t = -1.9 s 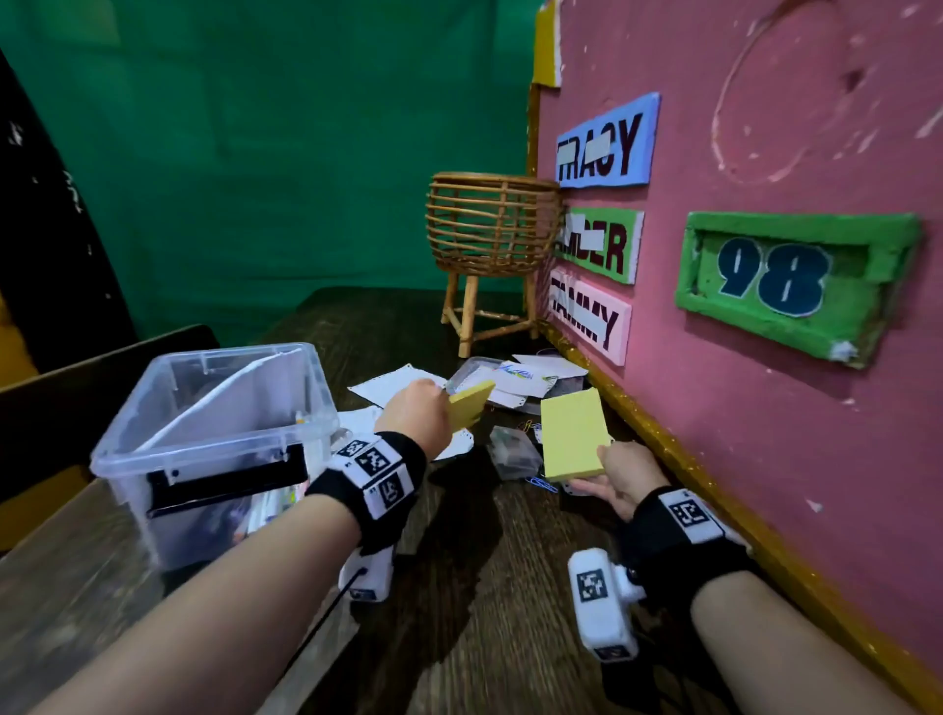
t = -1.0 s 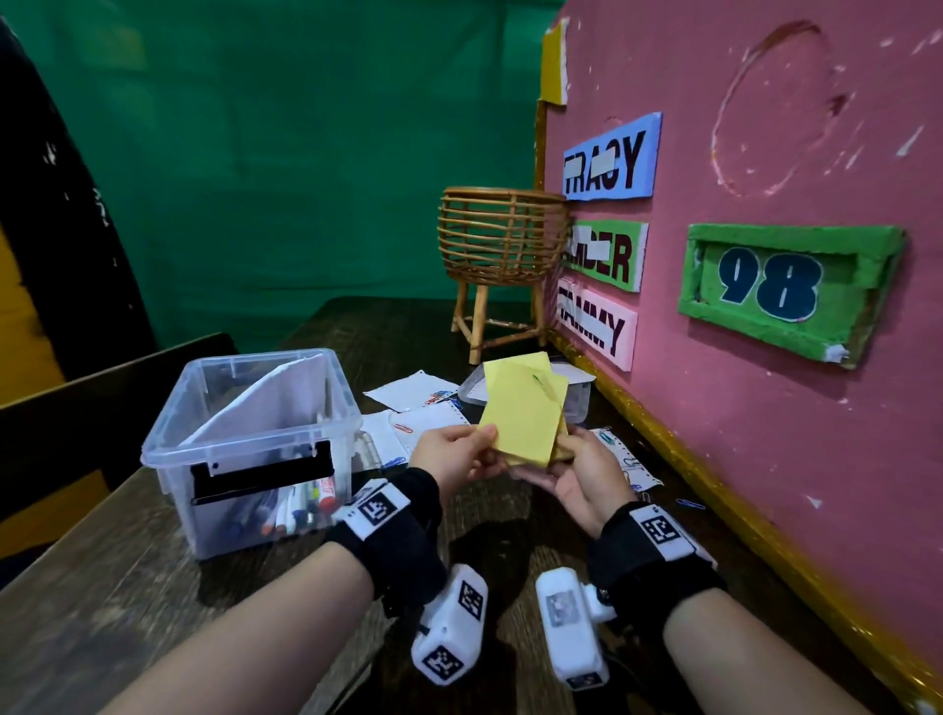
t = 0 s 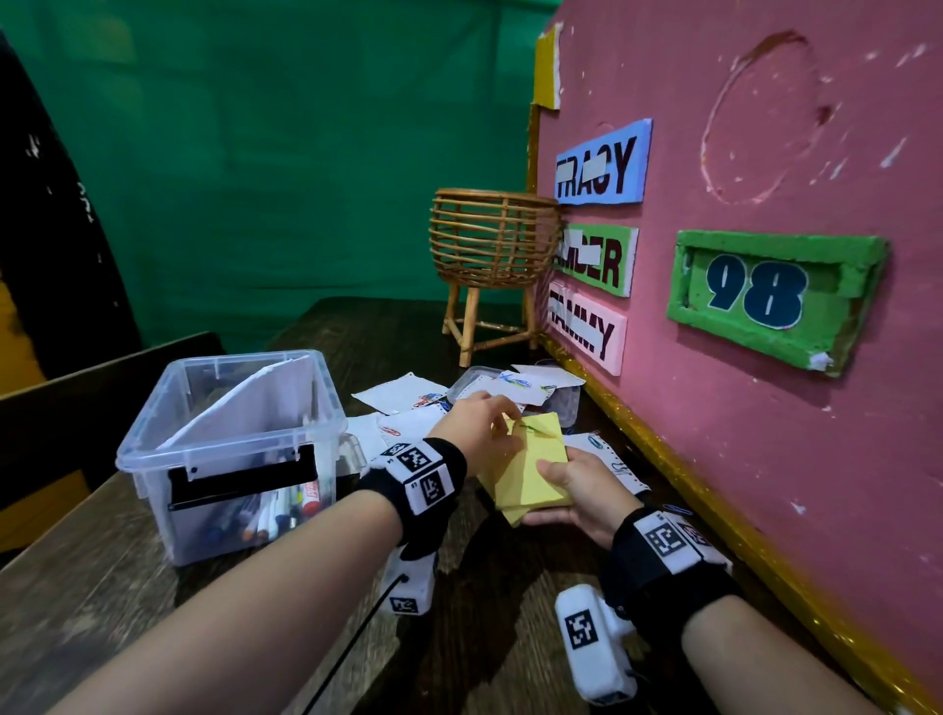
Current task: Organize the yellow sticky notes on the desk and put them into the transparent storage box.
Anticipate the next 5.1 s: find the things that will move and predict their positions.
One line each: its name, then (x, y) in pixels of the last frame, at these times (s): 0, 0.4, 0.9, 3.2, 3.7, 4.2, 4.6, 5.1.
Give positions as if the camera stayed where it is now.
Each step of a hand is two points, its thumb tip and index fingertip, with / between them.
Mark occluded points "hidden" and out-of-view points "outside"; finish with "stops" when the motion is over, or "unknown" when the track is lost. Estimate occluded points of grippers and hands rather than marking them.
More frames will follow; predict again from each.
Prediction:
yellow sticky note pad: (532, 461) (532, 460) (553, 432) hidden hidden hidden hidden (180, 448)
yellow sticky note pad: (519, 486) (519, 486) (516, 403) hidden hidden hidden hidden (178, 406)
left hand: (521, 435)/(518, 416) (520, 420)/(517, 420) (484, 399)/(470, 428) unknown
right hand: (534, 463)/(525, 454) (534, 461)/(524, 454) (556, 440)/(552, 425) unknown

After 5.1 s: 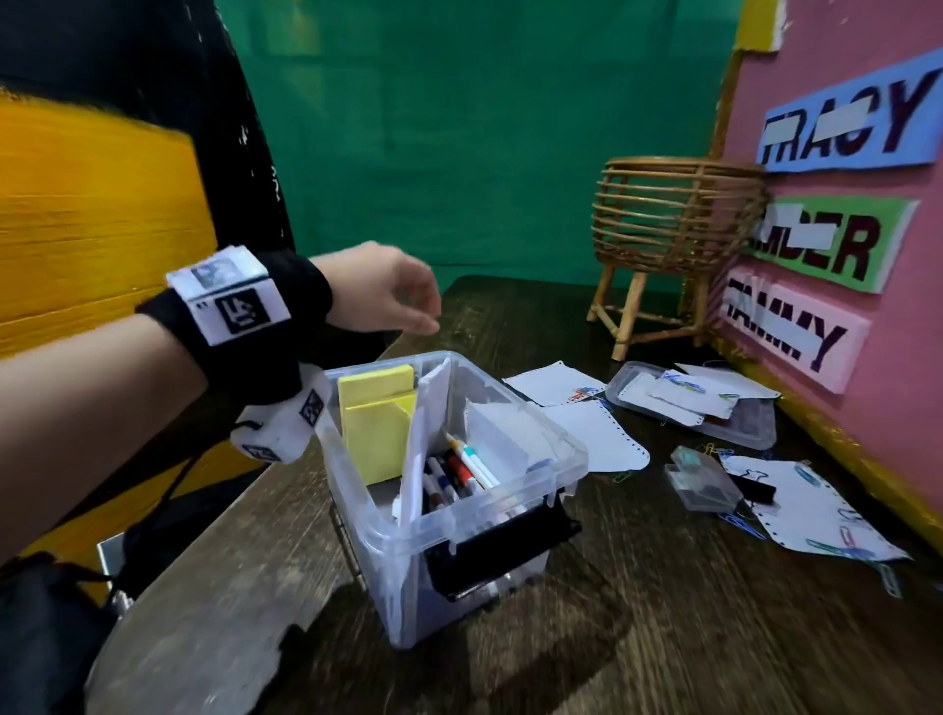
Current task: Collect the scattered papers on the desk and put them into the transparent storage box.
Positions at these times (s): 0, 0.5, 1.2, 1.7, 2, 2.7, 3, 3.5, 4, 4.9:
white perforated paper sheet: (807, 509) (807, 509) (787, 494) (771, 488) (770, 494) (779, 470) (755, 418) (759, 450) (762, 442) (715, 435)
white perforated paper sheet: (601, 436) (607, 435) (615, 434) (605, 422) (645, 420) (802, 461) (777, 413) (716, 430) (704, 452) (751, 450)

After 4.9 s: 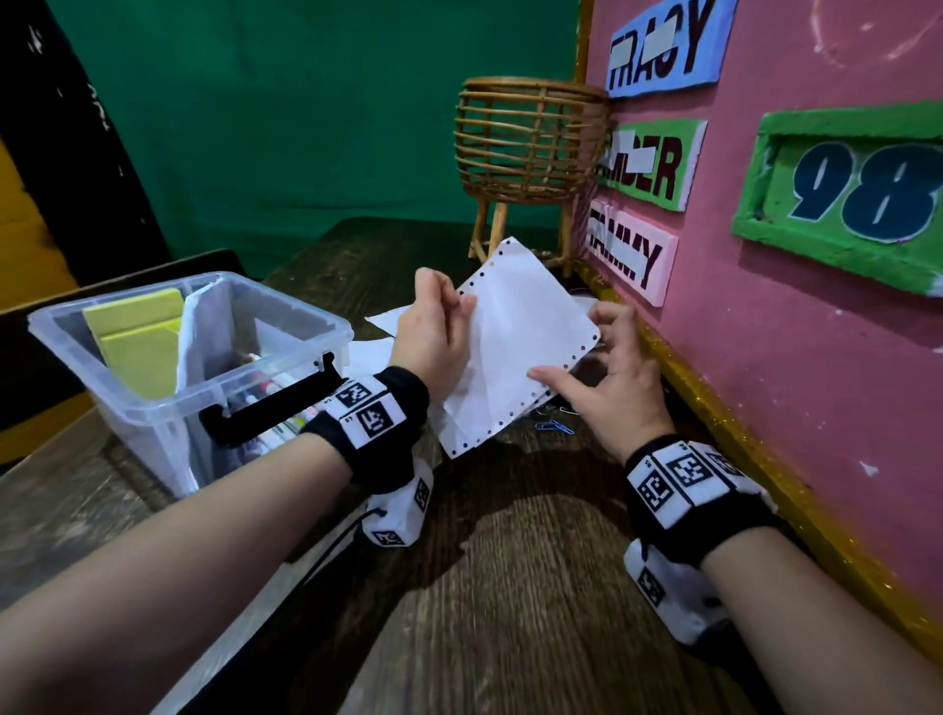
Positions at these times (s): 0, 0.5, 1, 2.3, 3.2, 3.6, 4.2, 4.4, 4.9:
white perforated paper sheet: (528, 346) (546, 339) (554, 373) (686, 286) (652, 298) (667, 284) (675, 286) (648, 306) (660, 290)
white perforated paper sheet: (508, 346) (544, 339) (544, 366) hidden hidden hidden hidden hidden hidden
white perforated paper sheet: (368, 357) (327, 356) (382, 349) (615, 306) hidden hidden hidden hidden hidden
white perforated paper sheet: hidden hidden hidden hidden (544, 319) (543, 313) (643, 307) (641, 313) hidden
left hand: (466, 290)/(456, 300) (403, 365)/(392, 352) (446, 389)/(415, 394) (576, 321)/(570, 307) (531, 339)/(538, 330) (532, 302)/(533, 307) (640, 264)/(650, 237) (544, 322)/(554, 315) (519, 333)/(535, 339)
right hand: (534, 371)/(581, 319) (584, 350)/(591, 328) (611, 369)/(576, 365) (625, 342)/(676, 296) (659, 348)/(658, 318) (643, 328)/(665, 304) (658, 338)/(671, 297) (671, 345)/(653, 287) (658, 342)/(661, 304)

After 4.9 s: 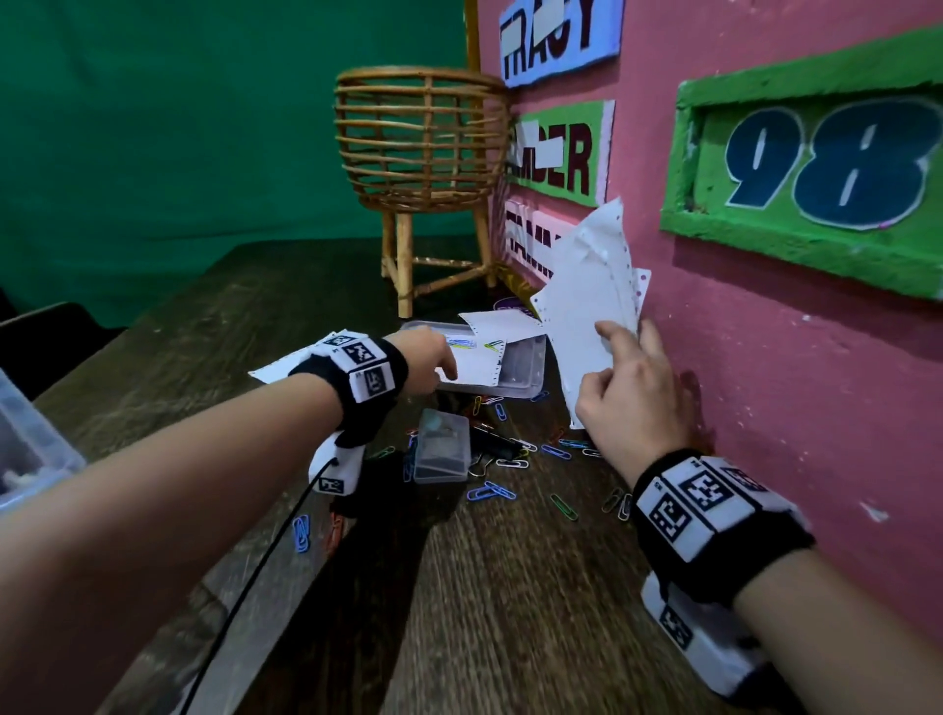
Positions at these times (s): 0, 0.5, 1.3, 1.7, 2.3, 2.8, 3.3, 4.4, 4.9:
white perforated paper sheet: (592, 307) (595, 305) (606, 299) (587, 307) (598, 327) (604, 327) (613, 300) (559, 347) (559, 345)
white perforated paper sheet: (474, 360) (466, 359) (461, 357) (576, 328) (617, 339) hidden hidden hidden hidden
white perforated paper sheet: (504, 326) (504, 326) (504, 326) (504, 326) (501, 357) (476, 365) (494, 332) (562, 347) hidden
white perforated paper sheet: (287, 364) (287, 364) (287, 364) (287, 364) (287, 364) (287, 364) (287, 364) (325, 367) (302, 401)
left hand: (437, 371)/(458, 373) (440, 399)/(450, 378) (457, 328)/(464, 324) (543, 301)/(533, 273) (493, 395)/(505, 383) (491, 394)/(462, 389) (464, 275)/(476, 285) (318, 399)/(292, 401) (310, 398)/(302, 383)
right hand: (599, 371)/(596, 323) (599, 371)/(598, 324) (593, 342)/(605, 315) (602, 357)/(616, 310) (627, 377)/(604, 324) (620, 377)/(605, 324) (596, 358)/(611, 309) (590, 364)/(597, 295) (597, 361)/(607, 293)

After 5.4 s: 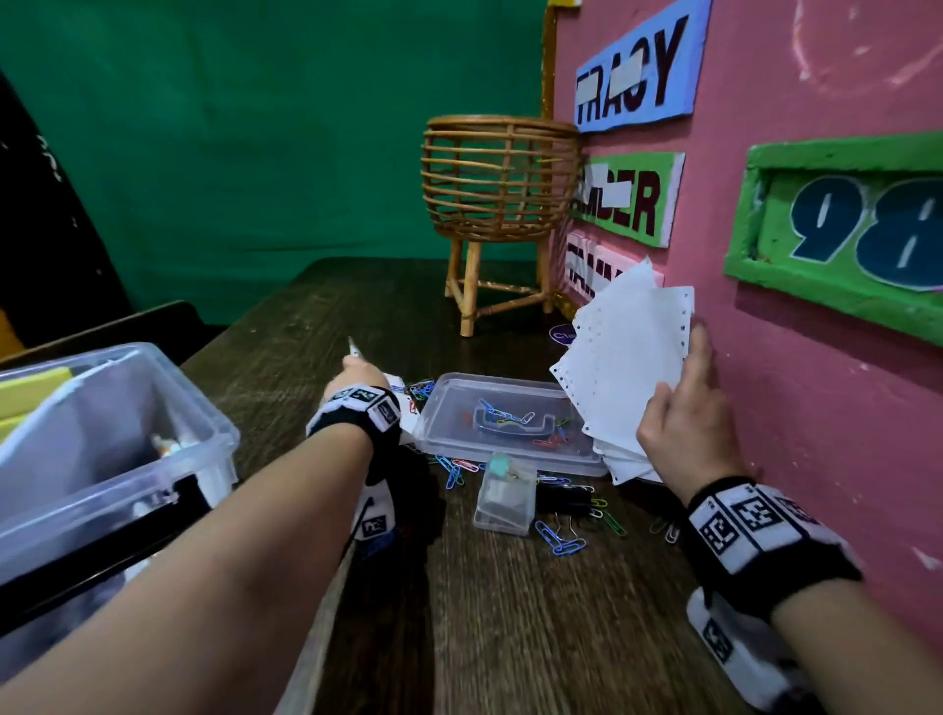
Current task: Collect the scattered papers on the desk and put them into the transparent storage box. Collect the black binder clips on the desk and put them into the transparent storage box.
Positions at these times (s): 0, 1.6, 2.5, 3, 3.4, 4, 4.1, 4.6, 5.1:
white perforated paper sheet: (626, 369) (442, 583) (461, 555) hidden hidden hidden hidden hidden outside
left hand: (367, 376)/(349, 373) (436, 451)/(419, 429) (431, 610)/(464, 510) unknown
right hand: (658, 383)/(686, 318) (427, 545)/(439, 454) (449, 613)/(466, 522) unknown

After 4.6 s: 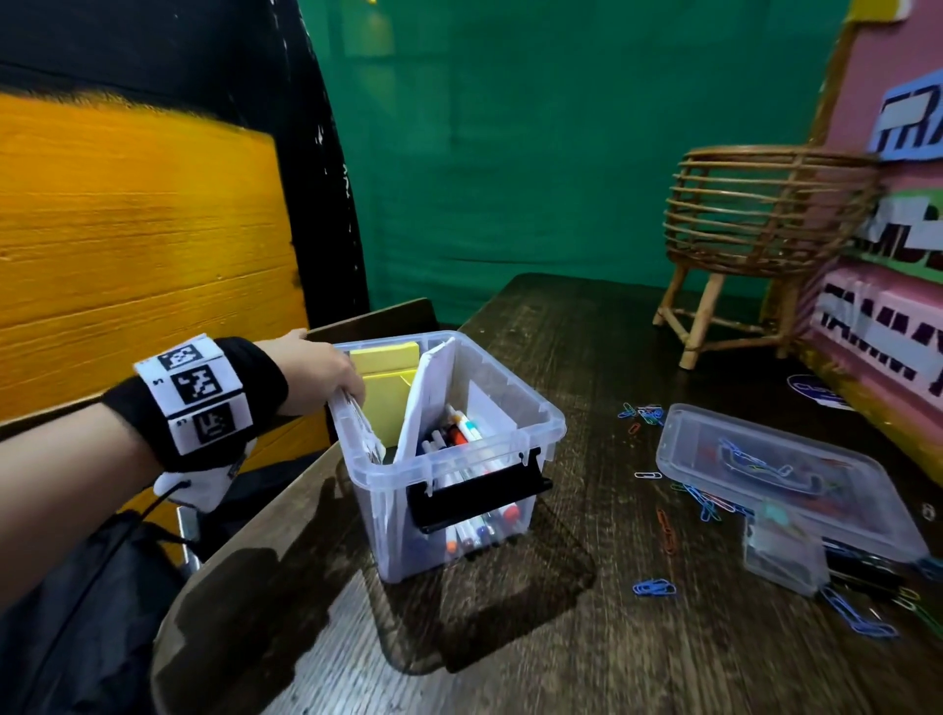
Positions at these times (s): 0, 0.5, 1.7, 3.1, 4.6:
black binder clip: (863, 572) (863, 572) (843, 546) (836, 518) (759, 529)

